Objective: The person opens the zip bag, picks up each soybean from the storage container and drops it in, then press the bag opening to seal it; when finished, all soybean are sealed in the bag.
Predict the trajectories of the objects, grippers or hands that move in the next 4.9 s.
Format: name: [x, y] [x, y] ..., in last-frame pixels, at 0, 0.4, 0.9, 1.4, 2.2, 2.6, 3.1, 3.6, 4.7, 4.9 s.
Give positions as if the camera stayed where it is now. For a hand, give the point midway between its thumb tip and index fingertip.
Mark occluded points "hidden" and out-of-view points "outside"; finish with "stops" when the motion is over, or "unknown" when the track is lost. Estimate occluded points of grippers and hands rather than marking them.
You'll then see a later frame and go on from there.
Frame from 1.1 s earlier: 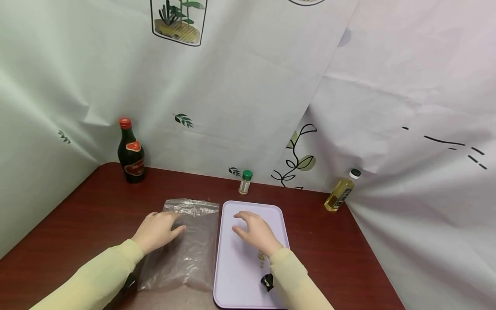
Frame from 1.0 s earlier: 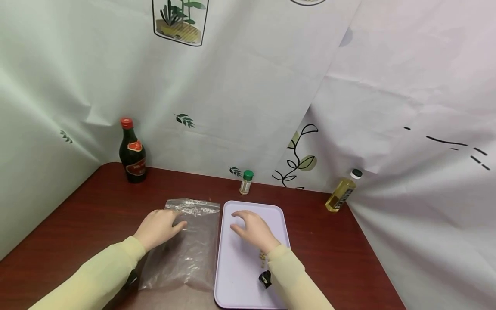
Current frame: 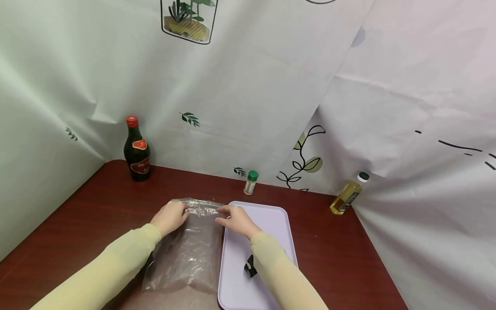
clear plastic zip bag: [188, 245] [187, 246] [188, 247] [188, 249] [188, 257] [185, 258] [188, 261] [191, 265] [185, 238] [185, 237]
left hand: [182, 215] [182, 211] [184, 203] [183, 205] [182, 210] [186, 209] [199, 211] [209, 218] [221, 231] [221, 231]
right hand: [211, 218] [210, 212] [209, 207] [207, 210] [208, 215] [211, 212] [210, 218] [214, 229] [220, 234] [221, 234]

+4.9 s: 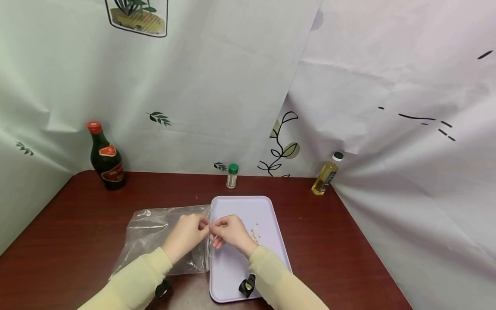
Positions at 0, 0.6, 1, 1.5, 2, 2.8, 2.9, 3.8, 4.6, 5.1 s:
clear plastic zip bag: [165, 241] [162, 238] [164, 238] [168, 237] [172, 233] [179, 235] [180, 234] [188, 234] stops
left hand: [203, 230] [200, 230] [202, 234] [197, 237] [195, 234] [186, 237] [184, 236] [195, 240] stops
right hand: [204, 233] [207, 236] [212, 235] [215, 237] [217, 236] [224, 237] [225, 238] [233, 234] [258, 225] [254, 227]

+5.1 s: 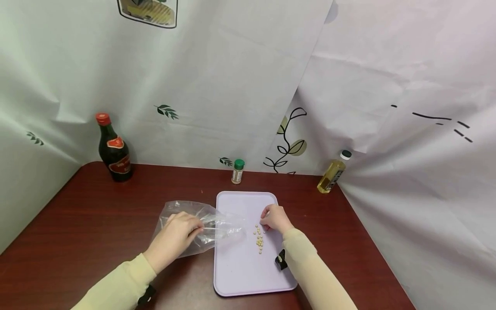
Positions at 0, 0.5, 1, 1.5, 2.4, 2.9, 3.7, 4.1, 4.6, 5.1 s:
small yellow soybean: [261, 223] [262, 224] [258, 226] [247, 229] hidden hidden hidden hidden hidden hidden
small yellow soybean: hidden hidden hidden hidden hidden hidden [264, 235] [260, 233] [251, 228] [243, 228]
right hand: [259, 224] [261, 226] [257, 228] [244, 233] [246, 230] [255, 234] [262, 237] [259, 235] [248, 230] [240, 232]

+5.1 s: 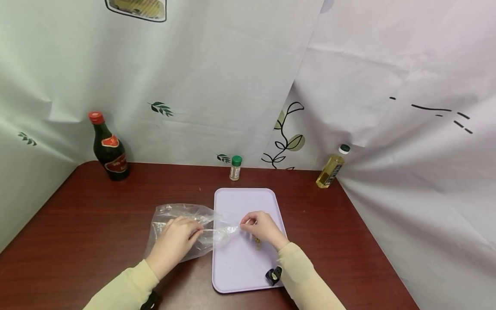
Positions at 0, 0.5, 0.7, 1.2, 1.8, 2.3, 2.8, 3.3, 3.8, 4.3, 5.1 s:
small yellow soybean: [255, 223] [255, 223] [255, 223] [255, 223] [255, 223] [254, 224] [254, 225] [251, 223] [238, 228] hidden hidden
right hand: [238, 229] [237, 229] [239, 228] [249, 227] [253, 225] [252, 226] [252, 226] [249, 225] [235, 231] [236, 231] [256, 229]

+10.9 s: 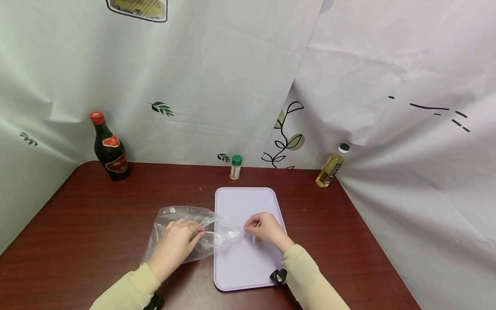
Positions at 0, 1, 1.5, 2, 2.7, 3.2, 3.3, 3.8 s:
right hand: [242, 232] [252, 230] [257, 233] [256, 233] [257, 233] [257, 231] [258, 229] [248, 229]

